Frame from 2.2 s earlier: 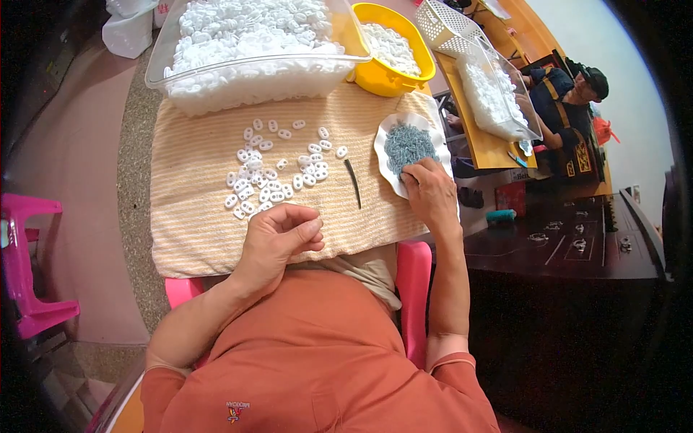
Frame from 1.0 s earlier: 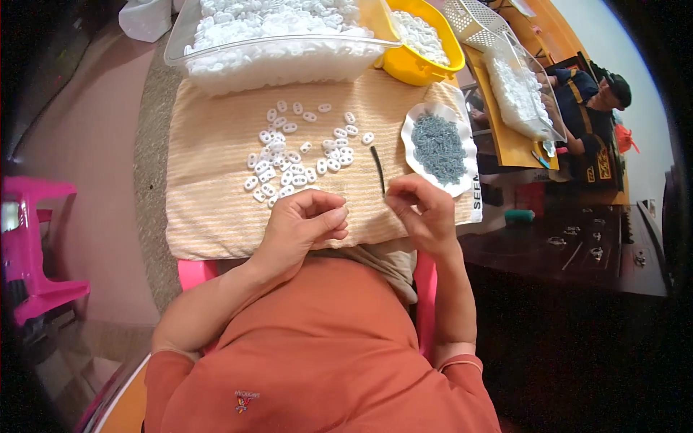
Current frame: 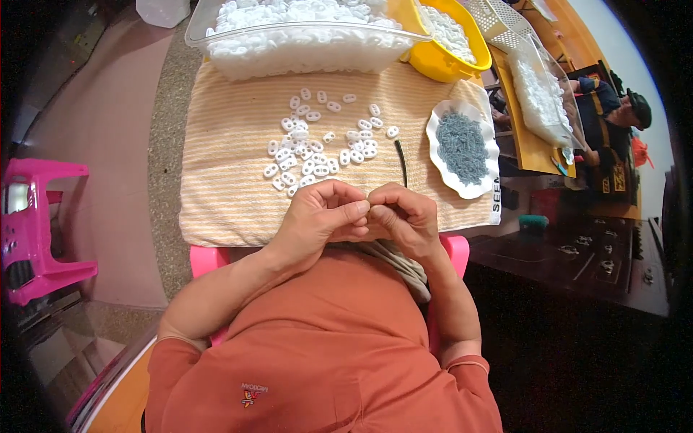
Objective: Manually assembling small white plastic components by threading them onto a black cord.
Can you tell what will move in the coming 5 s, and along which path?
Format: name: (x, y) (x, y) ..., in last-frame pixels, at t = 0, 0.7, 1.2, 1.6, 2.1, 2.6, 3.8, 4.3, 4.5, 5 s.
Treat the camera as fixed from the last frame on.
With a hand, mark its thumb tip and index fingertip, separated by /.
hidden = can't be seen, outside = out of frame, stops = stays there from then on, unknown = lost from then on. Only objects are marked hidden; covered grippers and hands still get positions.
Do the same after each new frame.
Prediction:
right hand: (374, 209)/(371, 205) (375, 200)/(371, 201) (375, 201)/(370, 202) (373, 202)/(371, 204) (370, 203)/(366, 203) (372, 200)/(365, 205) (378, 195)/(365, 193) (372, 197)/(364, 195) stops

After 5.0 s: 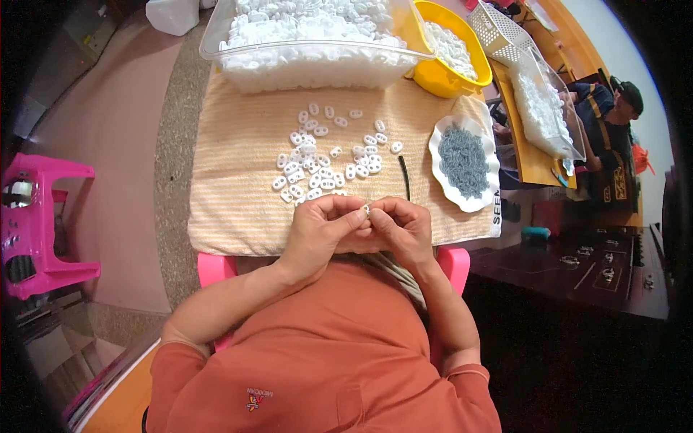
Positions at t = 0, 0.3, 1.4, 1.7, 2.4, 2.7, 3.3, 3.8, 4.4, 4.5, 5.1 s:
white oval two-hole cord lock housing: (375, 167) (375, 167) hidden hidden (380, 199) (380, 201) (380, 203) (379, 204) (374, 209) stops
right hand: (373, 212)/(367, 211) (391, 195)/(388, 191) (399, 197)/(388, 184) (396, 196)/(386, 182) (379, 209)/(376, 188) (380, 211)/(375, 191) (379, 212)/(376, 192) (380, 214)/(375, 192) (375, 219)/(370, 197) stops

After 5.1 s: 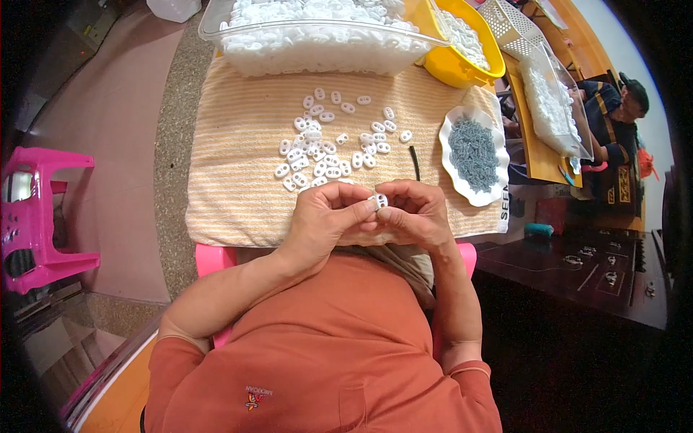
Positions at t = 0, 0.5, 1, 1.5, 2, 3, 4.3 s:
left hand: (371, 203)/(372, 197) (374, 206)/(375, 201) (376, 207)/(376, 201) (377, 210)/(372, 210) (374, 215)/(369, 215) (373, 206)/(374, 209) (377, 206)/(379, 208)
right hand: (382, 214)/(376, 190) (387, 216)/(379, 191) (391, 216)/(382, 192) (388, 223)/(382, 198) (384, 229)/(379, 202) (396, 202)/(396, 186) (401, 155)/(399, 142)

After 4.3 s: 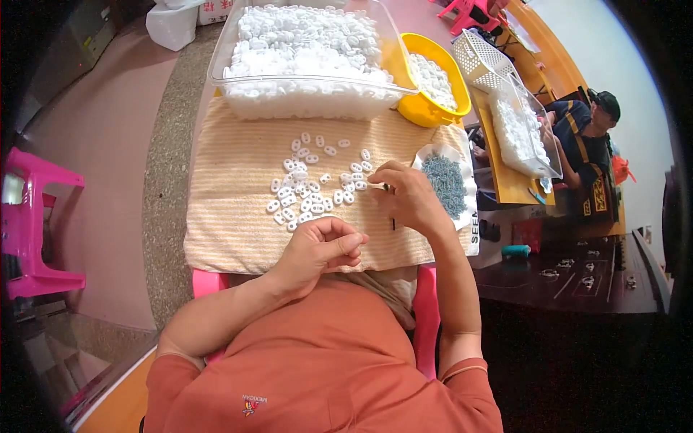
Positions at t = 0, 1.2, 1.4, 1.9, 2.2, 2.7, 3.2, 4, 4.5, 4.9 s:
small white plastic plunger: hidden hidden hidden hidden hidden hidden (352, 217) (353, 232) (356, 238) (357, 239)
left hand: (356, 236)/(358, 238) (357, 239)/(359, 240) (356, 237)/(358, 237) (357, 236)/(357, 236) (356, 237)/(356, 237) (356, 237)/(357, 236) (346, 221)/(349, 220) (345, 227)/(348, 230) (349, 236)/(352, 231) (351, 237)/(354, 233)
right hand: (377, 191)/(375, 180) (359, 195)/(356, 186) (358, 193)/(358, 188) (364, 186)/(362, 182) (361, 189)/(361, 183) (364, 187)/(361, 178) (359, 218)/(360, 209) (372, 234)/(376, 222) (439, 200)/(443, 192) (438, 200)/(439, 197)

